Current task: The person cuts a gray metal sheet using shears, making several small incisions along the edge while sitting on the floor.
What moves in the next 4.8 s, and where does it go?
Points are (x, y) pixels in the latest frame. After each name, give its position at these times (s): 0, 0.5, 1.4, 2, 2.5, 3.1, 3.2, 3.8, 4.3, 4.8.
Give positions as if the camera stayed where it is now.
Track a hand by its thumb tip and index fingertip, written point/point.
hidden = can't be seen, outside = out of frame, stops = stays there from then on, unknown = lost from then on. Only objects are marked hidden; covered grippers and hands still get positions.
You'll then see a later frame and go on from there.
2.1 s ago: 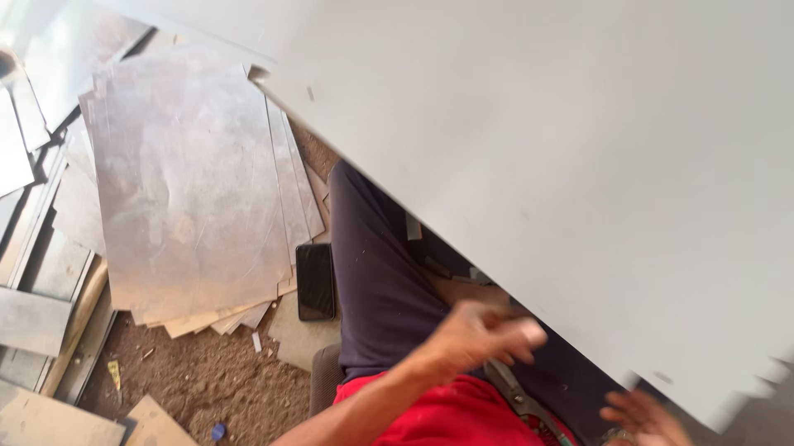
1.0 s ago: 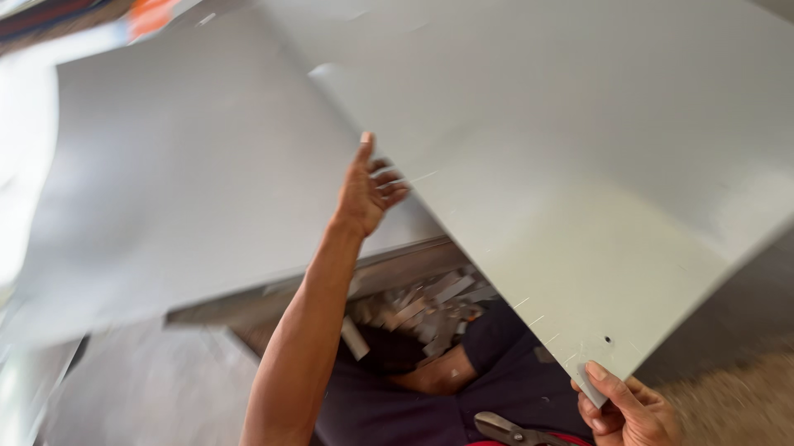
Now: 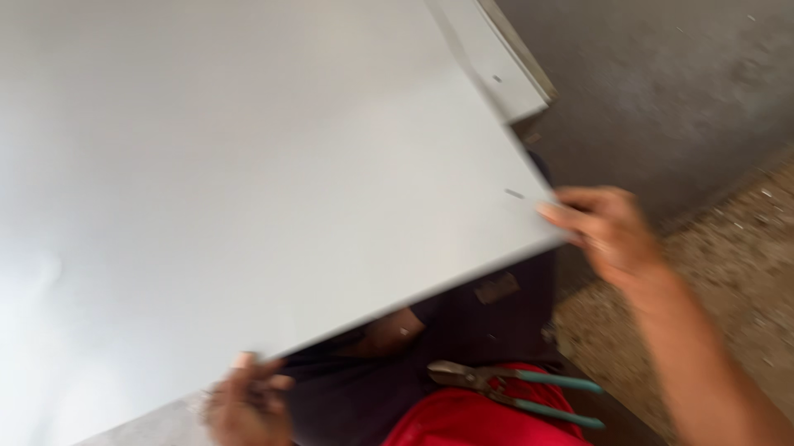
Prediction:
large gray metal sheet: (261, 173) (257, 259) (309, 257) (318, 262) (311, 274) (305, 311) (292, 336) (255, 396) (264, 399) (282, 320)
teal-handled metal shears: (502, 388) (502, 388) (502, 388) (502, 388) (502, 388) (541, 362) (550, 362) (428, 372) (414, 373) (503, 311)
small brown metal marking template: (496, 289) (524, 311) (431, 326) (546, 255) (571, 250) (530, 261) stops
left hand: (237, 360)/(248, 360) (420, 340)/(406, 270) (415, 303)/(444, 247) (412, 302)/(449, 258) (402, 300)/(446, 256) (405, 312)/(418, 299) (367, 383)/(369, 365) outside/(321, 423) outside/(307, 431) (384, 322)/(388, 317)
right hand: (553, 217)/(545, 208) (496, 316)/(498, 304) (453, 319)/(457, 314) (542, 265)/(543, 254) (557, 254)/(563, 239) (571, 376)/(573, 364) (583, 382)/(563, 361) (492, 411)/(466, 384) (463, 394)/(464, 387) (532, 399)/(507, 364)

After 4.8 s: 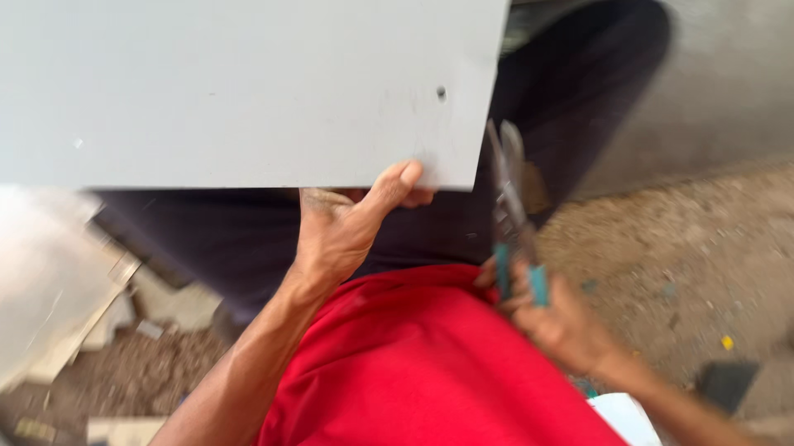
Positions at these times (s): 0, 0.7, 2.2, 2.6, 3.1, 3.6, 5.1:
large gray metal sheet: (248, 93) (317, 74) (264, 28) outside outside outside (166, 121)
teal-handled metal shears: (515, 223) (487, 198) (535, 154) (533, 215) (637, 240) (594, 169) (342, 252)
left hand: (410, 176)/(411, 170) (453, 143)/(456, 135) (435, 128)/(438, 126) (519, 66)/(542, 56) (435, 128)/(442, 101) (584, 103)/(582, 90) (241, 248)/(211, 199)
right hand: (514, 320)/(487, 274) (456, 300)/(443, 257) (521, 226)/(516, 234) (506, 281)/(496, 274) (536, 275)/(529, 258) (503, 260)/(482, 226) (480, 278)/(441, 249)

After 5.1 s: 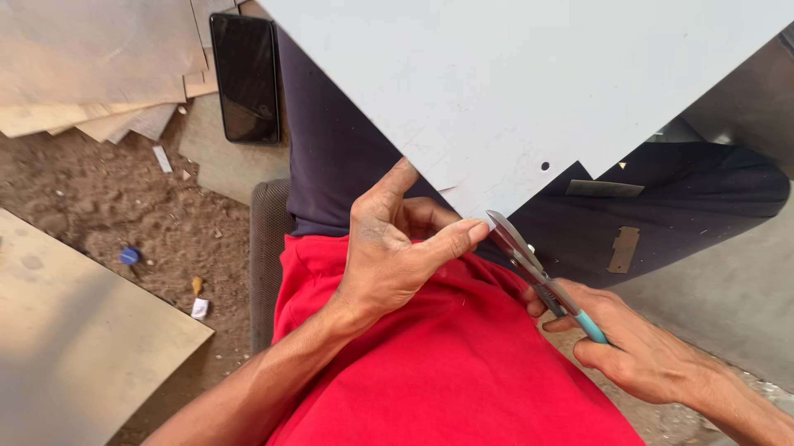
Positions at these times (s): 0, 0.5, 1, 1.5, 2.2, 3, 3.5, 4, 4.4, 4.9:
large gray metal sheet: (509, 74) (499, 85) (493, 79) (538, 29) (587, 56) (564, 47) (580, 29) (582, 34) (580, 31) (564, 9)
teal-handled metal shears: (542, 278) (535, 270) (526, 274) (596, 286) (598, 274) (622, 272) (616, 252) (622, 277) (621, 271) (600, 235)
left hand: (479, 223)/(457, 156) (473, 226)/(458, 161) (430, 219)/(427, 189) (618, 192)/(621, 179) (682, 201)/(681, 190) (670, 187)/(667, 176) (691, 185)/(689, 171) (684, 180)/(685, 173) (674, 184)/(673, 172) (673, 184)/(674, 164)
right hand: (587, 356)/(539, 305) (568, 330)/(569, 323) (557, 328)/(546, 298) (564, 357)/(546, 312) (556, 327)/(542, 312) (596, 346)/(579, 318) (569, 308)/(563, 296) (619, 351)/(605, 330) (605, 341)/(598, 329) (536, 282)/(531, 273)

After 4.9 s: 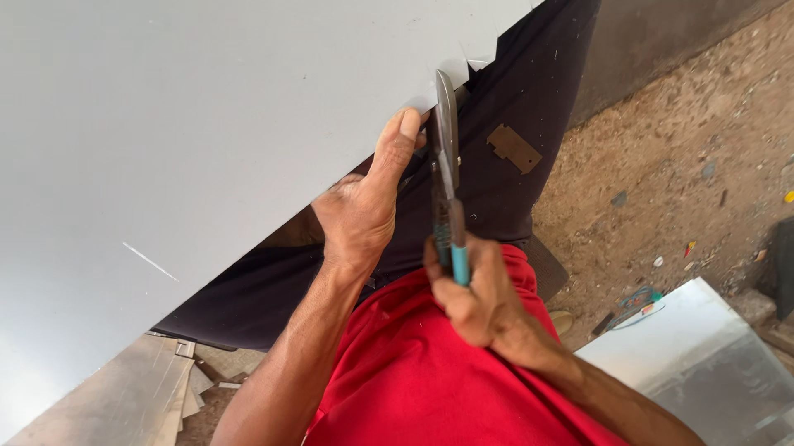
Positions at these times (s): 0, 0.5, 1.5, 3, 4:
large gray metal sheet: (198, 142) (151, 160) (122, 157) (154, 172) (124, 217)
teal-handled metal shears: (448, 183) (512, 214) (511, 197) (514, 190) (546, 217)
rectangular metal offcut strip: (466, 64) (466, 64) (466, 64) (449, 103) hidden
left hand: (412, 130)/(402, 107) (461, 109)/(453, 93) (457, 92)/(459, 81) (414, 142)/(417, 121) (166, 324)/(153, 260)
right hand: (435, 281)/(432, 269) (515, 278)/(504, 270) (517, 268)/(510, 266) (518, 257)/(511, 257) (527, 263)/(512, 252)

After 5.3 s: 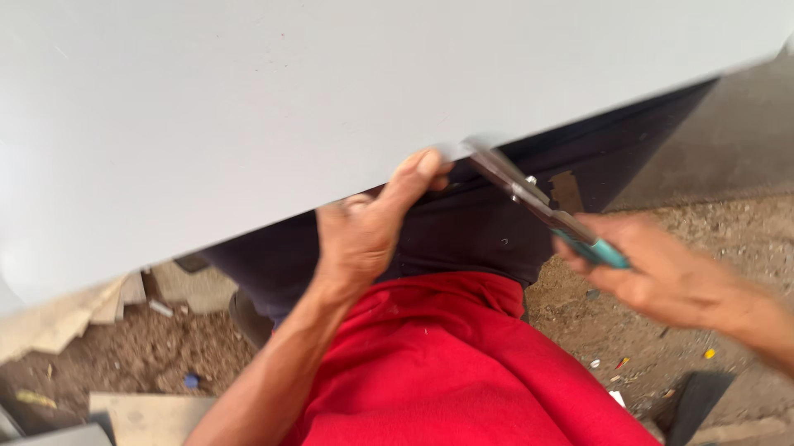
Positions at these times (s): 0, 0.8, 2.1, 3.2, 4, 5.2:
large gray metal sheet: (323, 105) (284, 112) (171, 190) (138, 220) (224, 164) (182, 195)
teal-handled metal shears: (543, 208) (544, 196) (582, 231) (432, 215) (460, 216) (514, 290)
left hand: (430, 161)/(430, 146) (524, 126)/(514, 113) (137, 298)/(151, 265) (246, 251)/(269, 234) (406, 209)/(411, 169) (344, 223)/(374, 193)
right hand: (575, 269)/(566, 252) (522, 275)/(526, 269) (535, 278)/(523, 265) (498, 262)/(476, 236) (461, 318)/(445, 288) (496, 230)/(500, 212)

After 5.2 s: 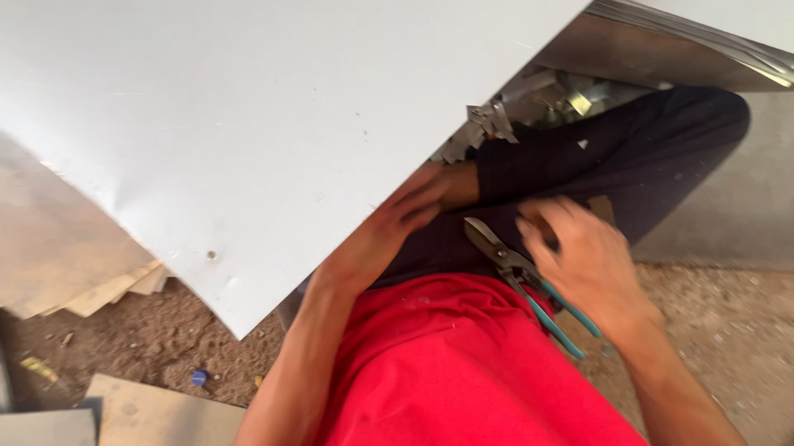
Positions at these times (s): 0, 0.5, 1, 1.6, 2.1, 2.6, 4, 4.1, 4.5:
large gray metal sheet: (248, 124) (272, 66) (457, 74) (448, 81) (448, 70) (473, 47) (541, 112) (536, 113) (538, 118)
teal-handled metal shears: (517, 278) (517, 278) (517, 278) (517, 278) (517, 278) (517, 278) (595, 289) (596, 289) (584, 283)
small brown metal marking template: (602, 208) (551, 142) (664, 194) (667, 165) (670, 139) hidden hidden hidden hidden
left hand: (383, 187)/(414, 169) (200, 236)/(195, 244) (527, 186)/(523, 213) (545, 197)/(536, 196) (544, 195)/(534, 231) (578, 181)/(553, 167) (626, 218)/(619, 214) (620, 220)/(612, 215) (630, 220)/(624, 215)
right hand: (523, 223)/(528, 209) (554, 143)/(556, 129) (673, 216)/(699, 200) (604, 311)/(602, 299) (694, 149)/(697, 144) (672, 197)/(649, 195) (578, 360)/(557, 319) (581, 355)/(562, 316) (565, 351)/(552, 334)

